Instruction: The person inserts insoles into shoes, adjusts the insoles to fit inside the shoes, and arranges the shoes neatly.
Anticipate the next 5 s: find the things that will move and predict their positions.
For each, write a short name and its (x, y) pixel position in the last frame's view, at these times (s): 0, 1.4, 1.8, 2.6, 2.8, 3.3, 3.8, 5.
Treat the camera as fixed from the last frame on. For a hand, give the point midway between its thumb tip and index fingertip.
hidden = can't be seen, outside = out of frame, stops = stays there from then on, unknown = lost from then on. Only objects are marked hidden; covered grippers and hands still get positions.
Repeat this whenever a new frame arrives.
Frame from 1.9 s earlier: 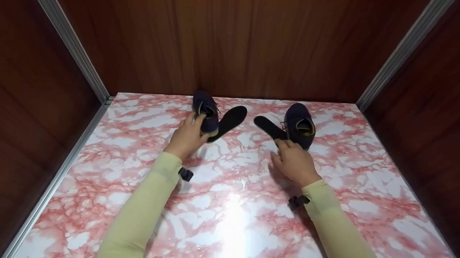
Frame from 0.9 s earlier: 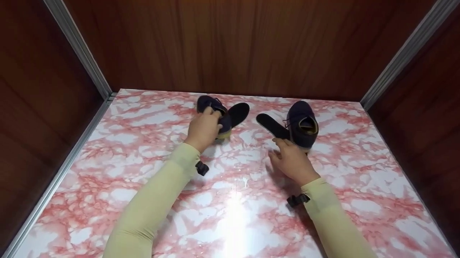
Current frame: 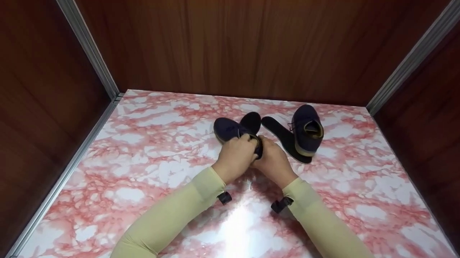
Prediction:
navy shoe with yellow lining: (237, 136) (233, 150) stops
black insole: (285, 139) (277, 129) (282, 133) (283, 141) (282, 143) (286, 151) (285, 136) (243, 116)
left hand: (260, 147) (236, 145) (236, 145) (236, 145) (235, 145) (236, 145) (236, 145) (219, 113)
right hand: (256, 147) (274, 137) (287, 135) (292, 143) (291, 143) (287, 142) (287, 121) (281, 121)

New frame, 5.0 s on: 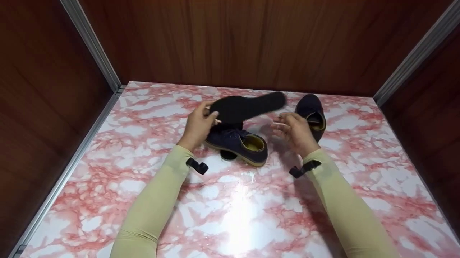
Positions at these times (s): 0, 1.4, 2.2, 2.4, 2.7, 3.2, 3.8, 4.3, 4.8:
navy shoe with yellow lining: (236, 143) (236, 143) (236, 145) (236, 145) (235, 144) (231, 143) (229, 142) (226, 142) (225, 142)
black insole: (231, 128) (232, 125) (240, 127) (243, 129) (246, 131) (272, 137) (275, 141) stops
black insole: (246, 108) (200, 110) (198, 116) stops
left hand: (222, 105) (183, 112) (237, 136) (238, 147) (235, 145) (235, 142) (239, 141) (244, 131) (246, 129)
right hand: (285, 113) (245, 129) (243, 131) (243, 133) (248, 134) (266, 137) (271, 134) (276, 140) (277, 141)

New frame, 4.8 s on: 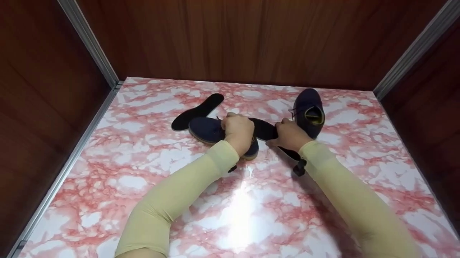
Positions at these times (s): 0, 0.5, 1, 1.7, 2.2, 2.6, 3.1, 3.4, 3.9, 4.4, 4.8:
navy shoe with yellow lining: (223, 137) (214, 134) (211, 131) (222, 135) (229, 139) stops
black insole: (275, 136) (273, 136) (272, 136) (273, 126) (262, 130) (264, 130) (271, 126) (277, 125) (276, 123) (269, 126) (269, 126)
left hand: (244, 124) (237, 120) (234, 119) (237, 125) (241, 130) (250, 138) (242, 140) stops
right hand: (275, 136) (276, 136) (275, 135) (273, 123) (261, 127) (264, 127) (267, 123) (275, 122) (273, 123) stops

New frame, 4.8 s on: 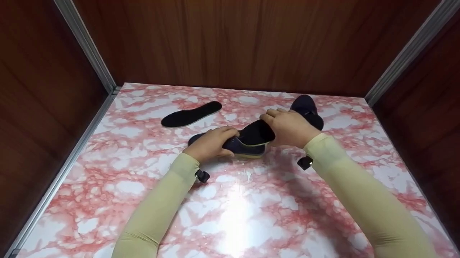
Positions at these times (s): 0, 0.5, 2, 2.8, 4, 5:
black insole: (267, 131) (264, 131) (262, 133) (257, 133) (249, 136) (260, 138)
right hand: (268, 128) (268, 130) (268, 135) (267, 132) (248, 137) (272, 140)

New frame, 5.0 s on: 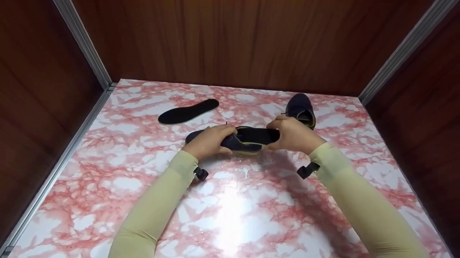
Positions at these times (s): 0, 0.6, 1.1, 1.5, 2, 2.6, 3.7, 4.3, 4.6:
black insole: (257, 135) (257, 133) (252, 133) (251, 134) (248, 134) (245, 134) stops
right hand: (269, 137) (268, 135) (266, 134) (261, 135) (253, 137) (254, 137) (257, 142) (255, 147) (255, 150)

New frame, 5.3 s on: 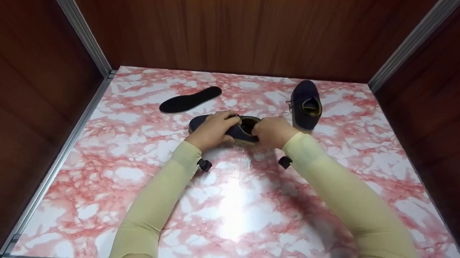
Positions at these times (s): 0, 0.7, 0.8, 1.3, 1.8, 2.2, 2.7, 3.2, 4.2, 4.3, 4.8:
left hand: (242, 131) (239, 127) (239, 127) (239, 128) (237, 129) (236, 128) (236, 129) (237, 128) (236, 120) (234, 120) (238, 120)
right hand: (261, 141) (255, 143) (253, 142) (256, 146) (256, 146) (255, 144) (253, 148) (258, 148) (247, 124) (245, 123) (235, 116)

